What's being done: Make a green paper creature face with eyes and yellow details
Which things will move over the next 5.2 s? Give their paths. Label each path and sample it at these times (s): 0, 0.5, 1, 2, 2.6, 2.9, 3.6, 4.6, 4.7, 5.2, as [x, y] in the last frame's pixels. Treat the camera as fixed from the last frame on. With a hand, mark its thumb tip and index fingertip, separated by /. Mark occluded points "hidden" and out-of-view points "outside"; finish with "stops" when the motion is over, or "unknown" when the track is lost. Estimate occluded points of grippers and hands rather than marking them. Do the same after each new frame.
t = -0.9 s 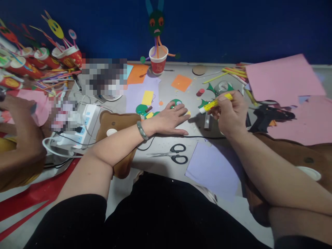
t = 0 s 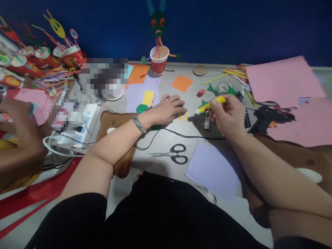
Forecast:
yellow glue stick: [211, 105] [195, 113] [193, 115] [194, 114] [194, 114] [194, 114] [194, 113] [193, 114] [194, 113] [189, 116]
left hand: [177, 113]/[186, 114] [176, 114]/[188, 115] [175, 115]/[188, 114] [174, 116]/[189, 112] [172, 115]/[188, 113] [171, 114]/[187, 113] [170, 115]/[188, 112] stops
right hand: [210, 101]/[213, 104] [191, 115]/[192, 113] [188, 117]/[189, 115] [188, 116]/[190, 114] [190, 113]/[192, 112] [188, 114]/[192, 113] [188, 114]/[192, 113] [189, 114]/[190, 113] [190, 113]/[191, 112] [184, 116]/[187, 116]

